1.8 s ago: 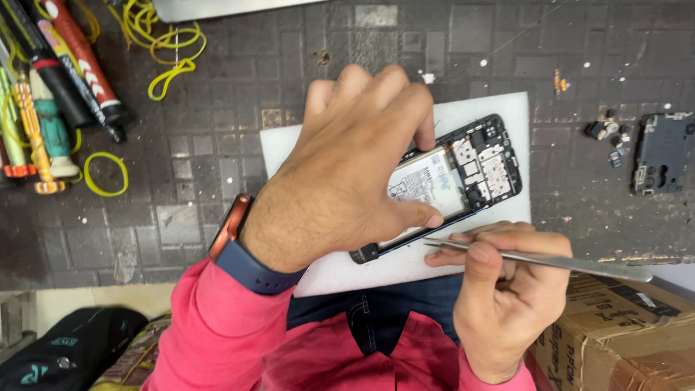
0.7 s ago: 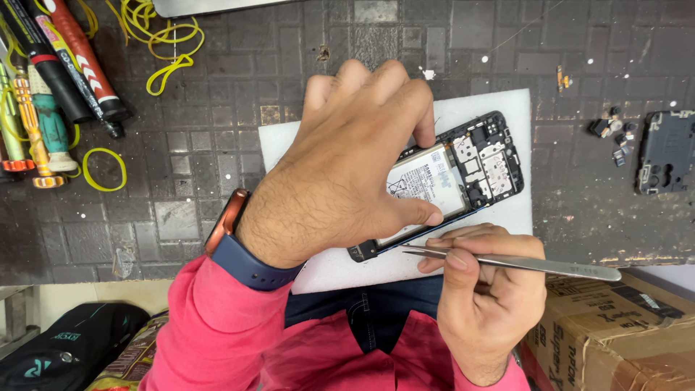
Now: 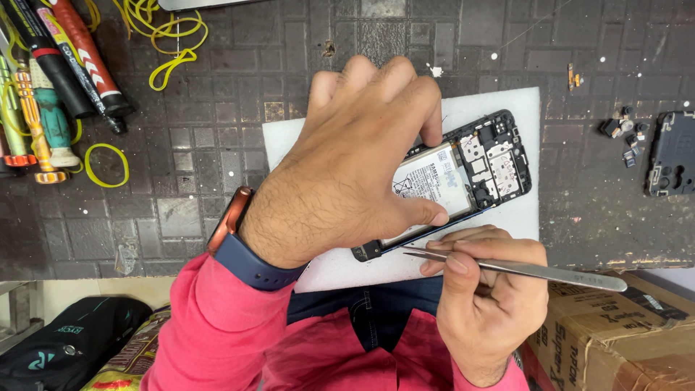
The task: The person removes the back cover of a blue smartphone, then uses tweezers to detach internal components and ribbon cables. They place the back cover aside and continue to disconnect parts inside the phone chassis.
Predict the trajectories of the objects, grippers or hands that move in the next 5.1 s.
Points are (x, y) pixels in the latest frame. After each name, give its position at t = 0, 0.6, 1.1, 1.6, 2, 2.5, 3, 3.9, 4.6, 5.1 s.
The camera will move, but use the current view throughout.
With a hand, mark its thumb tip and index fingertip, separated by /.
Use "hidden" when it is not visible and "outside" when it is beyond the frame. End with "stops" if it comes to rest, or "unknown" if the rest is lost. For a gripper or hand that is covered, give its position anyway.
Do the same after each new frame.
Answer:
black opened phone chassis: (433, 185) (432, 186) (433, 185) (432, 187) (433, 190) (432, 193) (432, 200) (434, 217) stops
metal tweezers: (516, 268) (508, 271) (504, 267) (497, 283) (538, 267) (546, 261) (554, 263) (566, 276) (679, 285) (536, 251)
left hand: (441, 226)/(430, 141) (441, 226)/(432, 141) (440, 225)/(431, 143) (440, 226)/(428, 145) (437, 228)/(431, 145) (422, 262)/(439, 136) (416, 257)/(450, 154) (444, 142)/(451, 104) (449, 139)/(428, 120) (403, 257)/(392, 240)
right hand: (454, 251)/(473, 240) (448, 252)/(466, 243) (442, 249)/(462, 242) (429, 250)/(452, 246) (519, 267)/(495, 261) (537, 252)/(507, 255) (535, 251)/(511, 250) (555, 258)/(521, 262) (637, 274)/(600, 279) (503, 245)/(510, 247)

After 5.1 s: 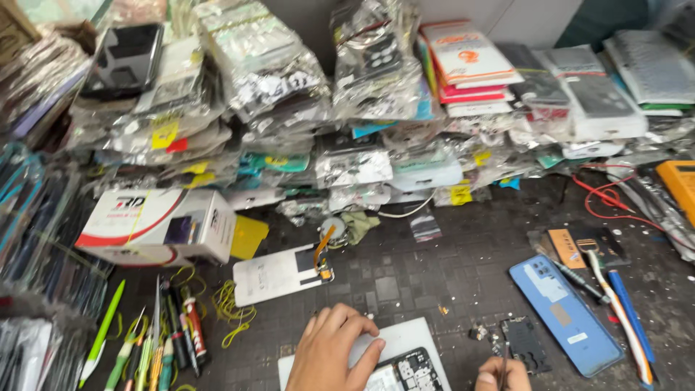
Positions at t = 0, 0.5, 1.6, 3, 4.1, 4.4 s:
metal tweezers: (505, 364) hidden (536, 260) stops
phone display panel with orange ribbon cable: (282, 274) (282, 274) (282, 274) (292, 183) (281, 224) (324, 264)
left hand: (377, 346)/(370, 336) (379, 360)/(371, 350) unknown

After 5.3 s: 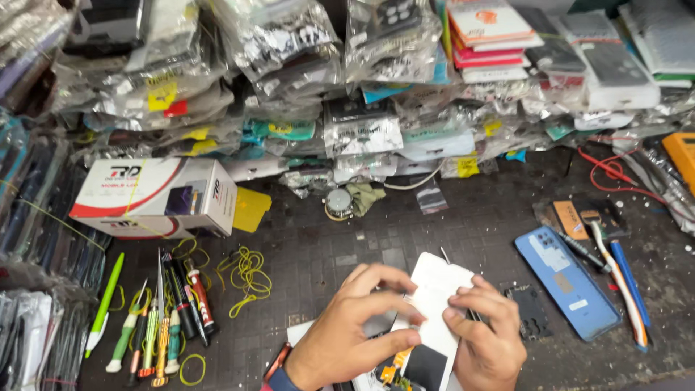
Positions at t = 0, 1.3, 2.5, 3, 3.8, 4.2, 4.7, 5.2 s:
phone display panel with orange ribbon cable: (432, 324) (461, 316) (432, 322) (441, 324) (481, 377) (506, 345) (495, 341) (501, 356)
left hand: (415, 344)/(416, 320) (424, 346)/(424, 308) (421, 327)/(397, 334) (420, 341)/(414, 322) (409, 314)/(421, 314) (411, 307)/(409, 308) (411, 316)/(407, 312) (406, 334)/(390, 301)
right hand: (442, 308)/(446, 314) (464, 308)/(485, 322) (442, 332)/(439, 306) (486, 356)/(460, 305) outside/(451, 339) (508, 325)/(475, 319) (516, 347)/(473, 316) (522, 369)/(482, 325)

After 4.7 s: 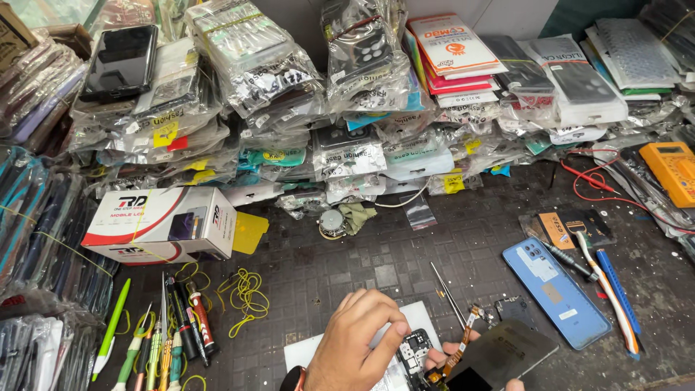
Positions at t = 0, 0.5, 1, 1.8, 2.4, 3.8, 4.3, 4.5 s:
black opened phone chassis: (397, 365) (397, 365) (380, 364) (367, 355) (355, 335) (365, 346) (366, 347) (359, 343)
phone display panel with orange ribbon cable: (494, 359) (498, 372) (502, 369) (510, 375) (505, 373) (393, 370) (396, 358) (386, 350)
left hand: (402, 328)/(398, 325) (397, 346)/(382, 315) outside/(371, 332) (385, 379)/(354, 328) (336, 327)/(383, 315) (340, 339)/(390, 325) (344, 343)/(386, 320) (345, 344)/(385, 319)
right hand: (514, 364)/(472, 336) (517, 384)/(479, 343) (523, 378)/(480, 332) (534, 390)/(494, 340) (521, 389)/(488, 338) outside/(414, 345) outside/(413, 332) (357, 387)/(404, 329)

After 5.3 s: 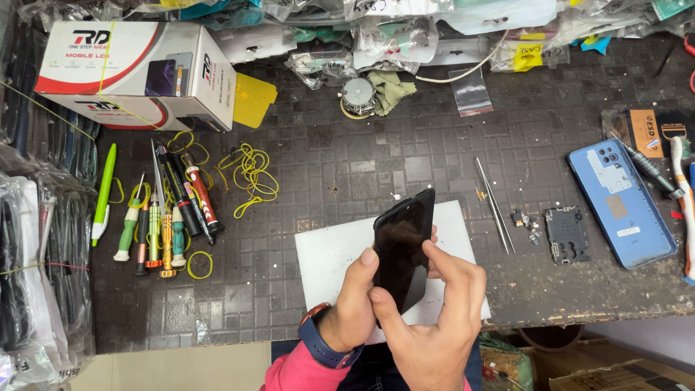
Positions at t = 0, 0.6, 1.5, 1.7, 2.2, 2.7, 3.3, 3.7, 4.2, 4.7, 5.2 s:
black opened phone chassis: (387, 223) (388, 221) (384, 255) (385, 256) (387, 256) (388, 257) (420, 262) (408, 259) stops
phone display panel with orange ribbon cable: (403, 256) (408, 252) (386, 255) (388, 255) (389, 256) (390, 257) hidden hidden hidden hidden hidden
left hand: (369, 249)/(424, 233) (371, 244)/(427, 232) (334, 223)/(417, 229) (339, 222)/(418, 229) (343, 221)/(416, 229) (346, 224)/(420, 231) (450, 289)/(414, 231) (441, 294)/(407, 225) (435, 293)/(411, 224) stops
right hand: (373, 289)/(431, 246) (377, 283)/(427, 240) (424, 322)/(440, 285) (424, 320)/(441, 289) (408, 330)/(443, 289) (427, 315)/(445, 287) (503, 307)/(475, 281) (519, 327)/(486, 290) (511, 328)/(483, 297) (504, 329)/(479, 301) (509, 334)/(482, 305)

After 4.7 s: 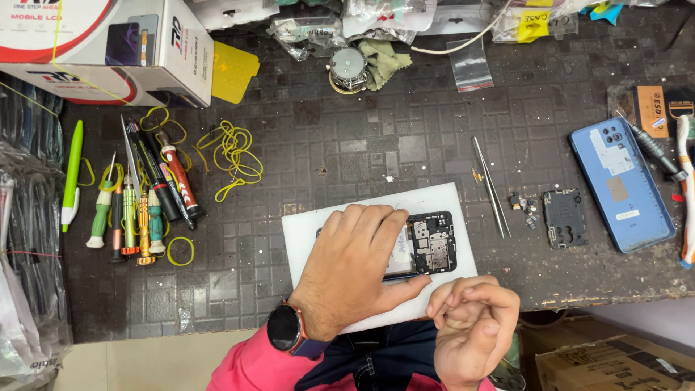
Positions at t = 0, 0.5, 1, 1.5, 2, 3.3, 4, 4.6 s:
left hand: (424, 282)/(402, 212) (421, 286)/(405, 214) (419, 286)/(404, 216) (420, 287)/(404, 217) (419, 288)/(404, 217) (418, 282)/(406, 234) stops

